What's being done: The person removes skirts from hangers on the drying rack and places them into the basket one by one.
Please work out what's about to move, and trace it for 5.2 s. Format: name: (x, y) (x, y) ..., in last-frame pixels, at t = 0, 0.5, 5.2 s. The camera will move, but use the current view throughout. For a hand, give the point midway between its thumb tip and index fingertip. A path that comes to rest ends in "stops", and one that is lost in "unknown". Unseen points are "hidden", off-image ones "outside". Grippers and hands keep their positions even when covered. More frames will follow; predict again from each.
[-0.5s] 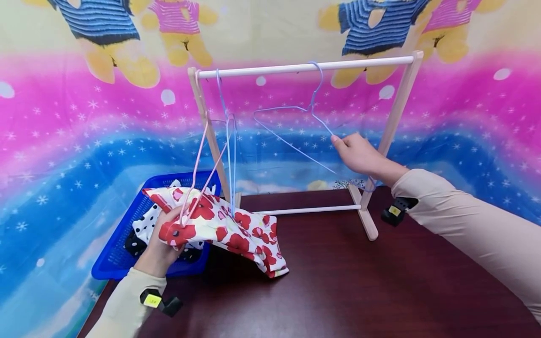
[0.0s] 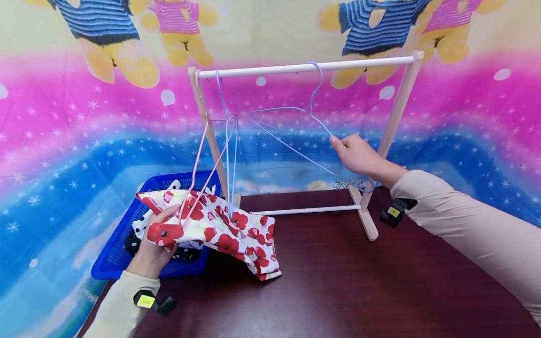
white skirt with red flowers: (213, 229) (202, 226) hidden
light blue wire hanger: (309, 136) (306, 136) (290, 141)
left hand: (177, 201) (164, 194) unknown
right hand: (341, 148) (339, 148) (311, 152)

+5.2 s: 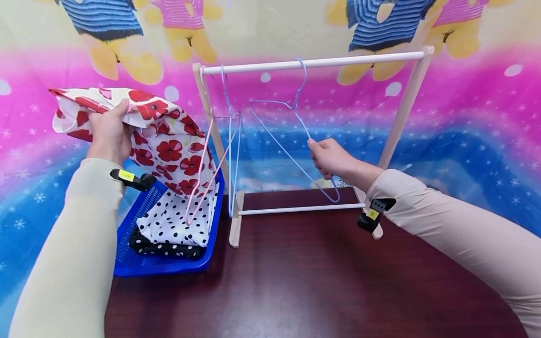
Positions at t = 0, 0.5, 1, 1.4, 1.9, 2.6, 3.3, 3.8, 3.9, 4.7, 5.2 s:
white skirt with red flowers: hidden (153, 146) (146, 167) (139, 176) (135, 195) (149, 215) (168, 195) (177, 201) (178, 204) (182, 209) (181, 210)
light blue wire hanger: (296, 139) (292, 139) (291, 139) (290, 140) (292, 140) (292, 139) (291, 139) (288, 140) (288, 140) (288, 140) (283, 141)
right hand: (317, 150) (311, 153) (311, 153) (310, 154) (311, 154) (311, 153) (310, 153) (307, 153) (307, 153) (306, 154) (299, 154)

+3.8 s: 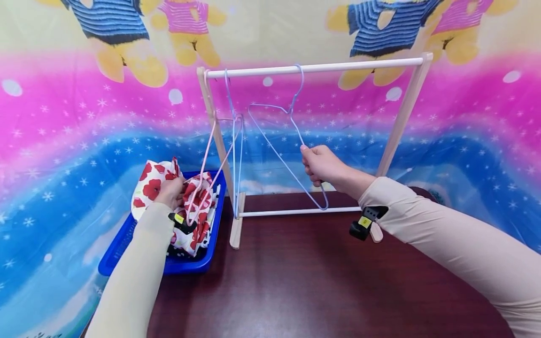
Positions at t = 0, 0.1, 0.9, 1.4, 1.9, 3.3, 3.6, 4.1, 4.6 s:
light blue wire hanger: (289, 143) (289, 143) (289, 142) (284, 144) (279, 146) (268, 147) (264, 148) (257, 148) (252, 149)
left hand: (189, 184) (190, 182) (173, 165) (185, 179) (188, 191) (198, 207) (199, 210) stops
right hand: (308, 156) (307, 156) (307, 156) (300, 156) (292, 156) (277, 157) (272, 157) (263, 158) (255, 158)

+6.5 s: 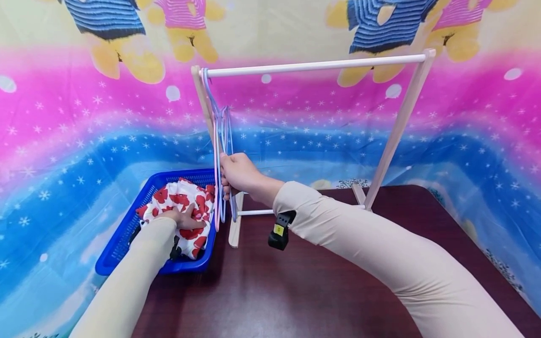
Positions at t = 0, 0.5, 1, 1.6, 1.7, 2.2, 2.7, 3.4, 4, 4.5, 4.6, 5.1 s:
right hand: (224, 164) (222, 166) (221, 167) (223, 170) (225, 170) (238, 176) (256, 186) (277, 195) (298, 202) (315, 204) (317, 203) (335, 201)

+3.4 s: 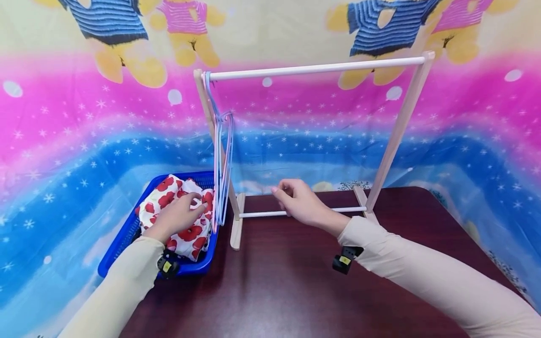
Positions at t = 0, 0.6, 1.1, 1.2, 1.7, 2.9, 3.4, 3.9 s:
right hand: (278, 197) (299, 204) (316, 206) (318, 205) (336, 203) (352, 203) (357, 199) unknown

